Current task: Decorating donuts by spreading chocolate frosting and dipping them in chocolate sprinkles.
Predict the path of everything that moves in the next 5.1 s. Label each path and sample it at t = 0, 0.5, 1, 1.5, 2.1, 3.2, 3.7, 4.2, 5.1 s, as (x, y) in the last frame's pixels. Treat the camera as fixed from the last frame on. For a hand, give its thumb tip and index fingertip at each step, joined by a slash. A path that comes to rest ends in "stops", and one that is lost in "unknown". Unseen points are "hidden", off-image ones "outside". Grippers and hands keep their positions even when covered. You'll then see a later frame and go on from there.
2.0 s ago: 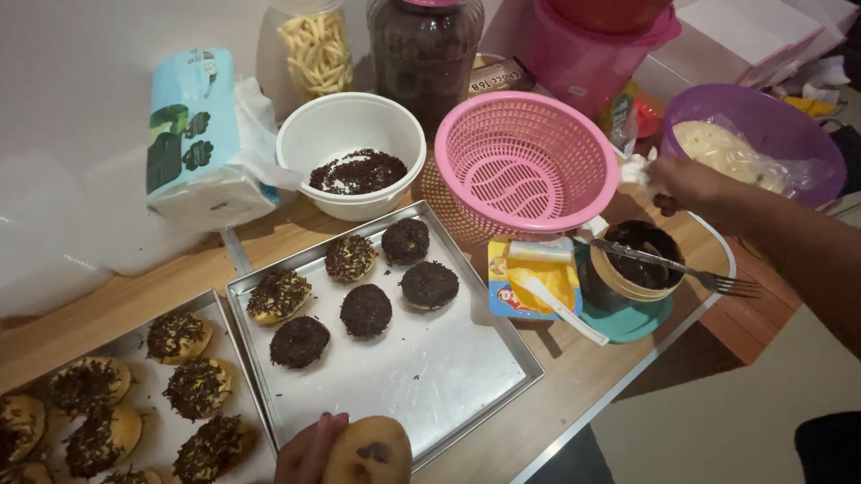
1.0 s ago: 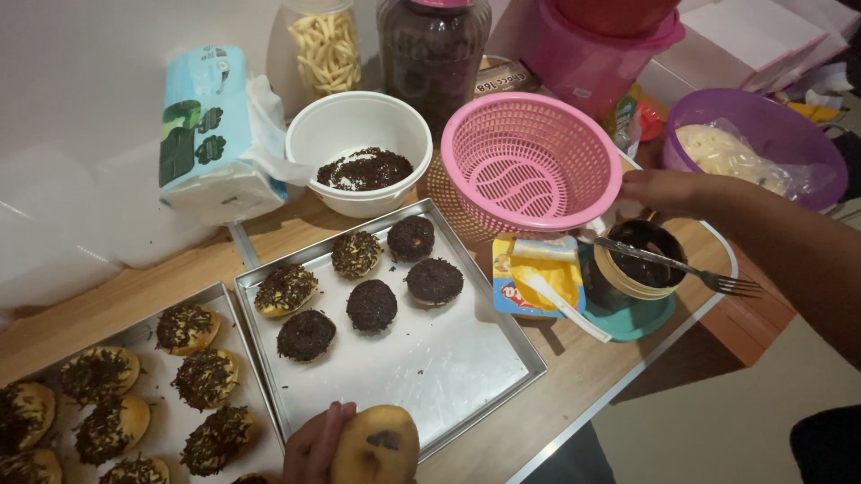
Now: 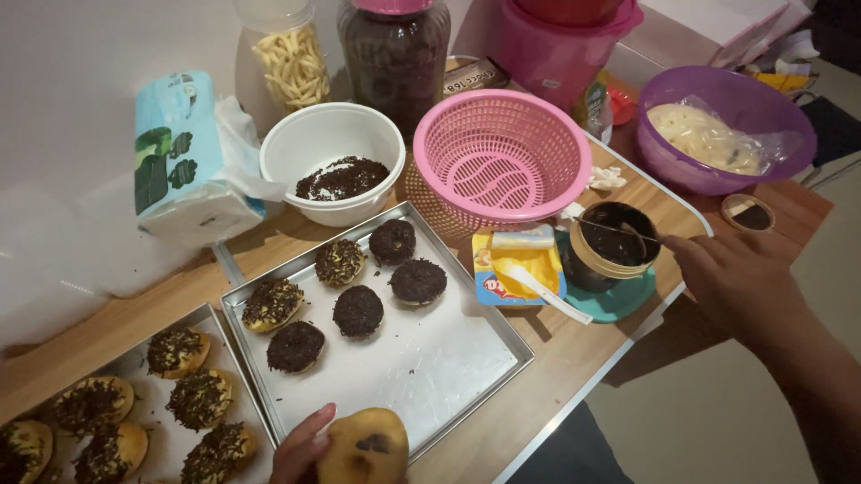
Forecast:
donut being frosted with chocolate: (363, 448) (364, 445) (375, 440) (513, 363) (625, 271) (273, 428) (241, 474) (284, 465) (261, 467)
metal fork: (652, 239) (676, 225) (690, 245) (699, 241) (715, 242) (421, 329) (369, 315) (403, 305) (396, 329)
left hand: (332, 470)/(333, 440) (411, 482)/(315, 419) (355, 457)/(335, 409) (542, 401)/(460, 307) (649, 301)/(603, 241) outside/(232, 391) outside/(204, 443) outside/(252, 430) outside/(228, 437)
right hand: (697, 271)/(667, 236) (741, 222)/(704, 230) (708, 253)/(703, 242) (728, 240)/(710, 243) (746, 242)/(727, 248) (470, 357)/(445, 335) (377, 303)/(369, 315) (415, 293)/(399, 303) (392, 310)/(388, 326)

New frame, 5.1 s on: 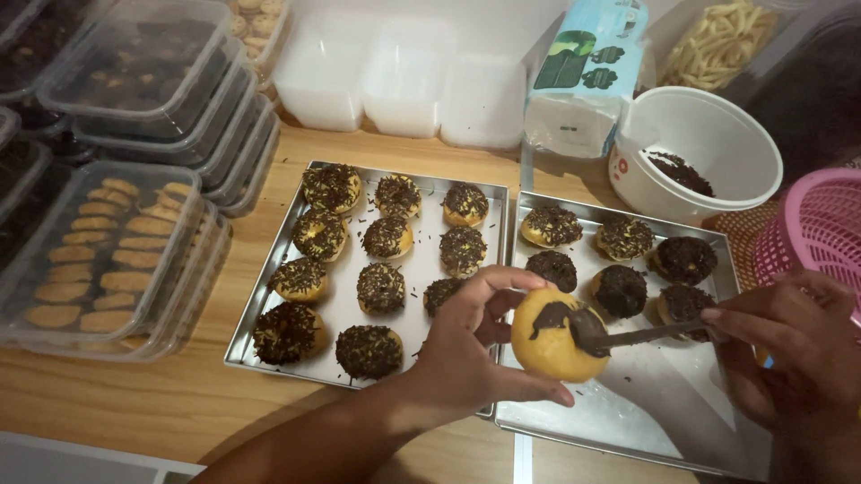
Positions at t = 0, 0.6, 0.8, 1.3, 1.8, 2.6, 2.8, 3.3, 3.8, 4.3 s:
donut being frosted with chocolate: (560, 336) (513, 302) (512, 302) (504, 294) (491, 285) (514, 293) (515, 293) (534, 301) (544, 311) (550, 323)
metal fork: (675, 329) (631, 344) (627, 324) (614, 359) (630, 328) (625, 322) (615, 345) (636, 324) (629, 327) (641, 324)
left hand: (565, 400)/(541, 293) (551, 360)/(475, 269) (549, 358)/(472, 272) (541, 345)/(462, 267) (529, 332)/(455, 258) (546, 339)/(475, 265) (547, 336)/(479, 263) (555, 351)/(504, 267) (559, 363)/(511, 276) (554, 379)/(529, 281)
right hand: (715, 313)/(714, 323) (660, 368)/(662, 354) (659, 349)/(663, 341) (649, 386)/(642, 367) (653, 365)/(645, 352) (652, 359)/(647, 363) (643, 377)/(642, 382) (655, 357)/(647, 339) (658, 350)/(658, 359) (674, 353)/(665, 340)

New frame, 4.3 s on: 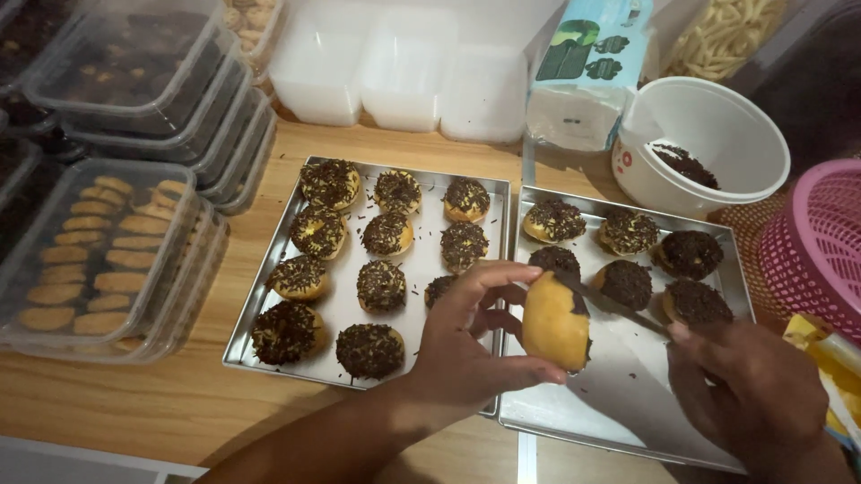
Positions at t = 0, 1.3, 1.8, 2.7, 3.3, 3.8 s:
donut being frosted with chocolate: (556, 323) (543, 319) (536, 307) (527, 289) (506, 285) (512, 290)
metal fork: (646, 321) (644, 356) (643, 352) (642, 308) (630, 341) (616, 335)
left hand: (560, 380)/(534, 279) (522, 338)/(532, 279) (502, 309)/(528, 276) (550, 343)/(486, 260) (540, 335)/(461, 266) (548, 337)/(468, 270)
right hand: (679, 350)/(670, 337) (687, 361)/(692, 374) (669, 363)/(680, 349) (684, 346)/(668, 316) (667, 379)/(654, 355) (645, 357)/(642, 356)

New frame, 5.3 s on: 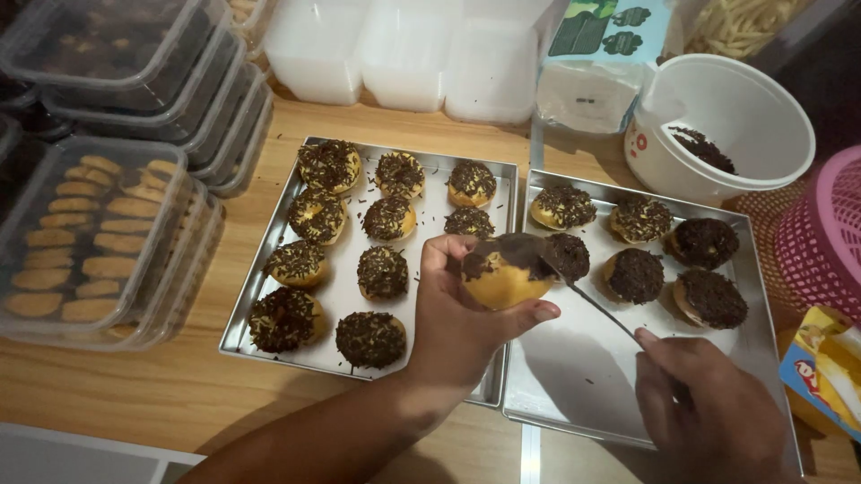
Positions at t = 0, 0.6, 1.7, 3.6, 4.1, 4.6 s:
donut being frosted with chocolate: (509, 272) (520, 273) (552, 310) (502, 273) (621, 325) outside
metal fork: (616, 321) (621, 333) (641, 314) outside outside outside
left hand: (549, 309)/(479, 251) (555, 320)/(482, 257) (513, 290)/(561, 269) (501, 327)/(504, 268) (604, 346)/(610, 282) outside
right hand: (651, 374)/(637, 332) (650, 361)/(644, 350) (674, 341)/(673, 329) outside outside outside

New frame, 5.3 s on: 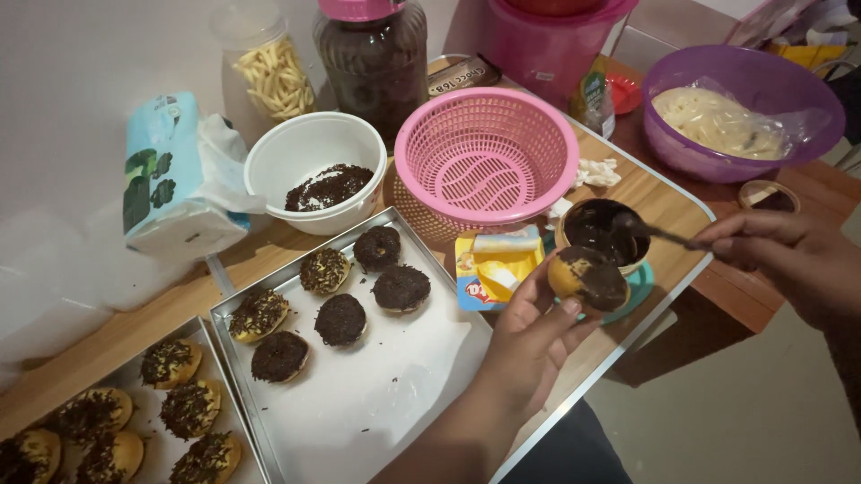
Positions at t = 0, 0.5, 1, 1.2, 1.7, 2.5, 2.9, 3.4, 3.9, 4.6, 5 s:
donut being frosted with chocolate: (588, 281) (504, 347) (342, 465) (333, 461) (353, 477) (318, 435) (303, 434) (301, 430) (298, 432) (297, 427) (309, 424)
metal fork: (686, 242) (604, 286) (458, 359) (462, 372) (427, 378) (442, 385) (422, 391) (419, 379) (418, 376) (442, 369) (453, 370)
left hand: (577, 304)/(561, 254) (476, 381)/(490, 320) outside/(372, 419) outside/(355, 424) outside/(368, 430) (268, 474)/(325, 405) (255, 478)/(312, 397) (254, 481)/(305, 398) outside/(287, 400) (284, 481)/(272, 405) (315, 470)/(270, 415)
right hand: (718, 242)/(694, 245) (630, 279)/(609, 277) (488, 351)/(471, 345) (488, 337)/(475, 355) (454, 348)/(443, 368) (466, 368)/(461, 372) (442, 378)/(441, 388) (443, 358)/(434, 385) (441, 369)/(432, 380) (472, 369)/(454, 370) (481, 373)/(469, 368)

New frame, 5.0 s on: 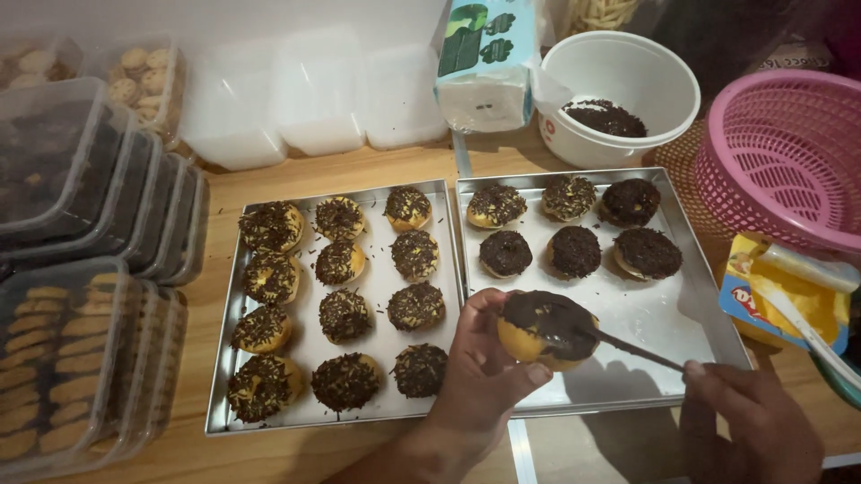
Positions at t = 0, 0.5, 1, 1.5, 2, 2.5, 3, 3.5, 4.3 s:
donut being frosted with chocolate: (548, 331) (576, 355) (585, 370) (586, 376) (590, 379) (577, 361) (564, 346) (559, 343) (561, 371)
metal fork: (662, 360) (658, 344) (671, 351) (695, 354) (707, 362) (692, 389) (671, 376) (673, 376) (676, 393)
left hand: (545, 373)/(505, 302) (570, 396)/(542, 313) (568, 400)/(558, 333) (567, 399)/(564, 339) (570, 394)/(567, 339) (552, 363)/(558, 331) (511, 343)/(568, 323) (513, 342)/(554, 318) (528, 349)/(577, 320)
right hand: (695, 381)/(689, 369) (694, 359)/(679, 357) (714, 349)/(704, 363) (734, 360)/(730, 367) (752, 351)/(764, 400) (721, 402)/(727, 366) (725, 398)/(699, 375) (723, 385)/(708, 375) (726, 382)/(715, 390)

